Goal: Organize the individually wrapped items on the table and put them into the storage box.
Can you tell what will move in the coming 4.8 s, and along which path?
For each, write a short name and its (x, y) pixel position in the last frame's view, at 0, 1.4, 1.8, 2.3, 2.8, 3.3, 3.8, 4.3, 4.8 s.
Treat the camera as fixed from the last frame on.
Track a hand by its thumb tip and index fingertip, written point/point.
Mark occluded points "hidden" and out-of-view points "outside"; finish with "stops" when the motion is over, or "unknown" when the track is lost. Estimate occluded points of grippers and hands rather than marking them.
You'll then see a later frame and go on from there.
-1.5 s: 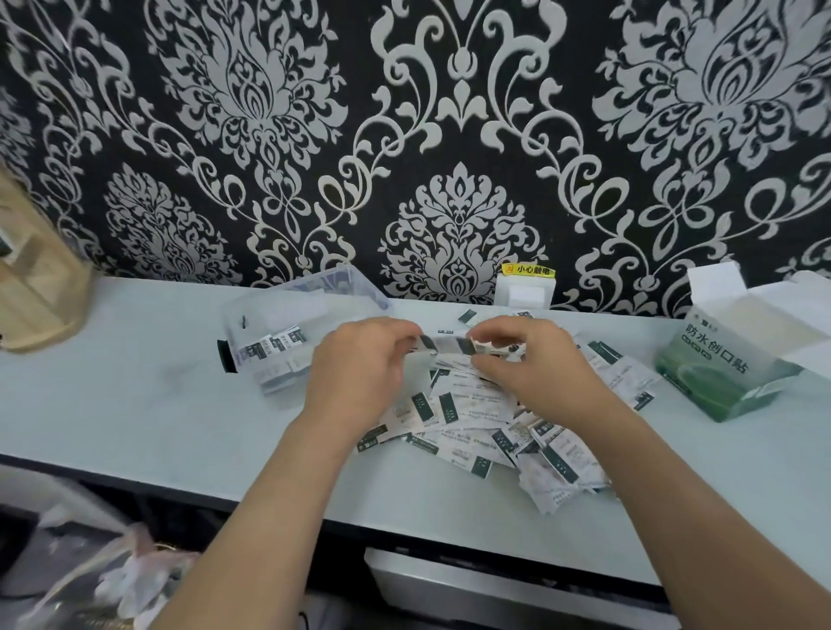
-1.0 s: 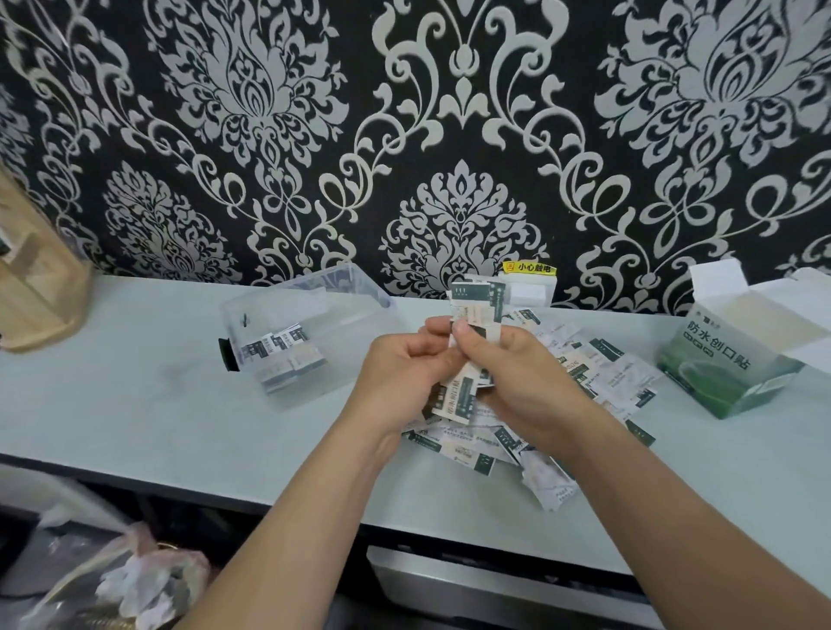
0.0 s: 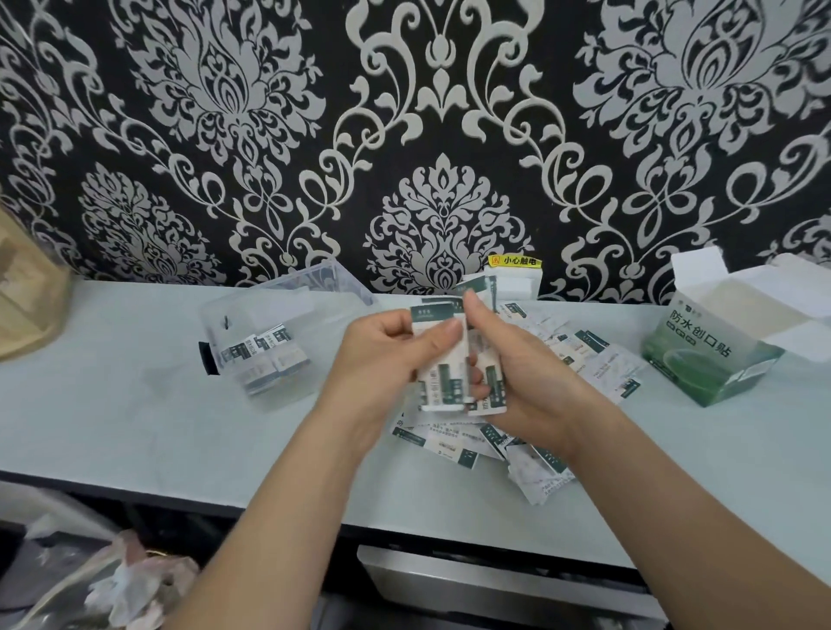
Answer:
first stack of white-and-green wrapped bandages: (461, 351) (532, 313) (521, 355) (520, 348) (514, 321) (514, 319) (510, 319) (511, 310) (485, 336)
left hand: (463, 329)/(457, 330) (486, 377)/(487, 294) (455, 431)/(477, 374) (438, 365)/(448, 372) (472, 323)/(487, 329) (489, 347)/(487, 325) (478, 320)/(504, 317) (511, 345)/(500, 279) (508, 407)/(519, 312)
right hand: (448, 298)/(417, 335) (514, 334)/(504, 343) (512, 373)/(530, 388) (504, 366)/(527, 385) (492, 317)/(481, 323) (502, 301)/(502, 323) (494, 308)/(485, 322) (494, 303)/(469, 307) (471, 382)/(481, 386)

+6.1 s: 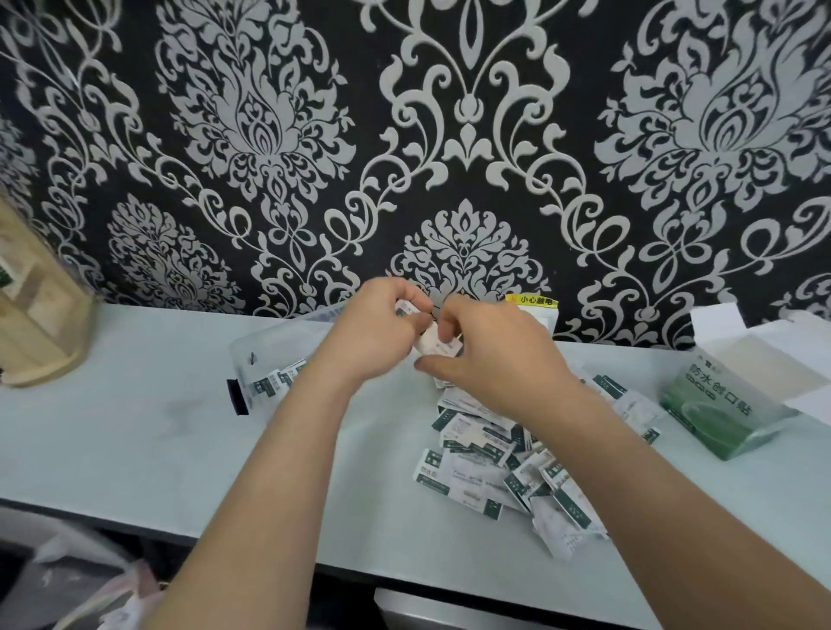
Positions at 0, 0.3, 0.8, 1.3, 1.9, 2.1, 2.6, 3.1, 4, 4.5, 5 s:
first stack of white-and-green wrapped bandages: (431, 333) (345, 301) (332, 337) (326, 363) (328, 370) stops
second stack of white-and-green wrapped bandages: hidden hidden hidden hidden hidden hidden hidden (489, 399) (547, 358) (506, 365) (561, 373)
left hand: (424, 313)/(432, 310) (331, 286)/(351, 291) (313, 328)/(330, 309) (277, 370)/(310, 387) (340, 322)/(382, 334) (445, 415)/(465, 398) (467, 428)/(494, 383) (449, 408)/(477, 390) (442, 441)/(466, 403) (464, 378)/(467, 362) (498, 462)/(493, 409)
right hand: (413, 355)/(446, 332) (338, 311)/(337, 291) (339, 368)/(344, 344) (341, 376)/(342, 370) (410, 315)/(399, 321) (501, 396)/(495, 383) (516, 413)/(497, 400) (532, 381)/(504, 392) (543, 354)/(530, 342) (519, 360)/(503, 361) (551, 371)/(545, 379)

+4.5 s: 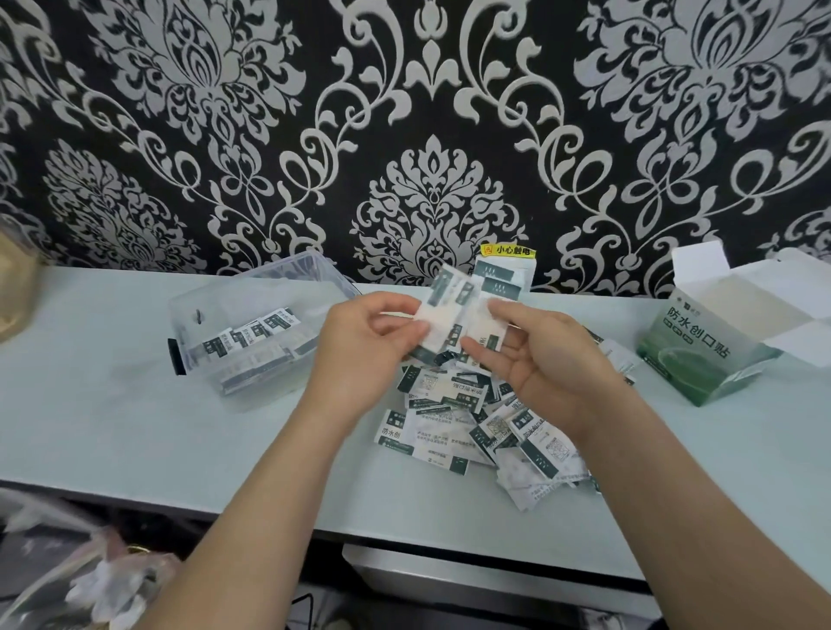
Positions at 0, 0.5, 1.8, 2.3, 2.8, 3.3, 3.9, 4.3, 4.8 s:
second stack of white-and-green wrapped bandages: (470, 312) (530, 320) (466, 376) (445, 327) (432, 346) (438, 351) (444, 350) (436, 342) (415, 315)
left hand: (425, 327)/(427, 310) (463, 415)/(461, 361) (486, 432)/(494, 292) (483, 358)/(448, 282) (410, 276)/(410, 309) (440, 298)/(434, 260) (474, 397)/(482, 312) (471, 376)/(451, 299) (382, 300)/(387, 276)
right hand: (484, 306)/(468, 309) (520, 318)/(513, 327) (442, 344)/(424, 346) (445, 331)/(422, 315) (422, 319)/(395, 341) (418, 327)/(397, 342) (420, 354)/(414, 340) (448, 349)/(409, 345) (453, 320)/(446, 270)

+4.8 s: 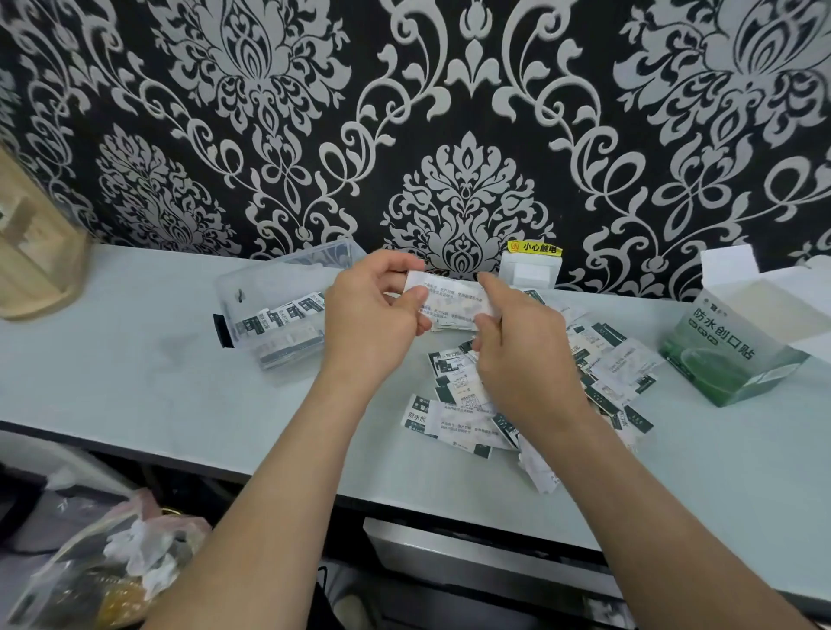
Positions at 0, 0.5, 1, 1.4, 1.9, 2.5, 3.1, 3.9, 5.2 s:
second stack of white-and-green wrapped bandages: (449, 301) (390, 264) (340, 240) (329, 298) (329, 311) (330, 307) (335, 306) (350, 301) (350, 301)
left hand: (417, 287)/(424, 264) (344, 229)/(353, 217) (302, 216)/(299, 202) (276, 302)/(303, 318) (277, 306)/(296, 316) (279, 295)/(316, 299) (283, 302)/(316, 307) (428, 324)/(449, 321) (516, 374)/(534, 371)
right hand: (484, 309)/(479, 262) (387, 247)/(378, 271) (308, 252)/(329, 240) (342, 293)/(336, 286) (340, 290)/(335, 285) (346, 274)/(331, 280) (348, 318)/(342, 298) (466, 325)/(460, 314) (561, 367)/(551, 346)

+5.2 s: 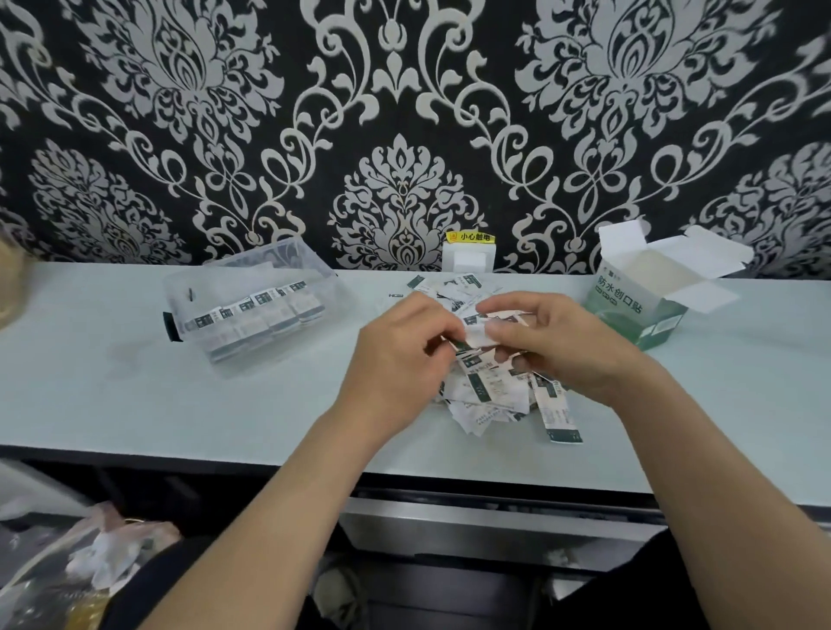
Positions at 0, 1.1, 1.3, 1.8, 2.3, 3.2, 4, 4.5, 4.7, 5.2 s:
third stack of white-and-green wrapped bandages: (483, 330) (524, 377) (508, 375) (449, 344) (431, 330) (455, 320) (445, 315) (412, 330) (408, 332) (401, 339)
left hand: (445, 341)/(459, 335) (411, 380)/(419, 352) (390, 367)/(392, 345) (354, 324)/(361, 324) (395, 332)/(412, 325) (381, 365)/(380, 342) (387, 368)/(376, 310) (350, 406)/(355, 365) (362, 421)/(354, 369) (308, 355)/(294, 380)
right hand: (482, 330)/(475, 315) (528, 368)/(522, 360) (511, 367)/(506, 356) (441, 346)/(444, 327) (421, 324)/(403, 310) (469, 317)/(453, 302) (460, 318)/(440, 306) (427, 323)/(421, 298) (419, 325)/(415, 306) (419, 330)/(410, 311)

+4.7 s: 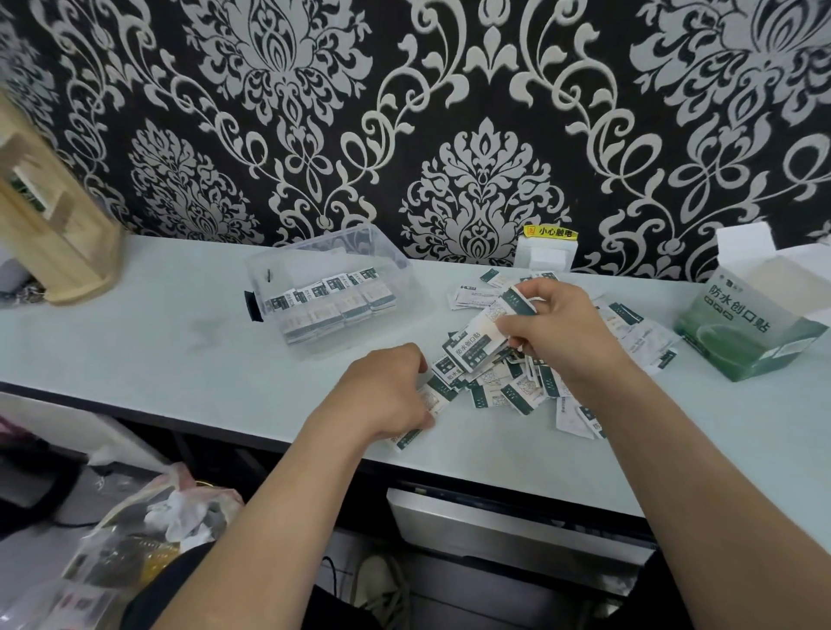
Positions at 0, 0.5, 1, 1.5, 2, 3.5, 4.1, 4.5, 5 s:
third stack of white-and-green wrapped bandages: (488, 331) (480, 338) (468, 323) (468, 339) (463, 327) (382, 257) (308, 240) (341, 263) (375, 272)
left hand: (432, 418)/(425, 364) (383, 345)/(368, 370) (465, 339)/(463, 310) (495, 351)/(483, 321) (490, 345)/(492, 309) (419, 296)/(399, 173) (293, 228)/(302, 231) (341, 268)/(346, 264) (363, 283)/(364, 274)
right hand: (500, 324)/(499, 304) (499, 329)/(492, 309) (489, 323)/(470, 304) (478, 318)/(454, 310) (493, 316)/(464, 302) (372, 252)/(378, 254) (313, 260)/(330, 253) (338, 278)/(350, 259) (404, 241)/(409, 260)

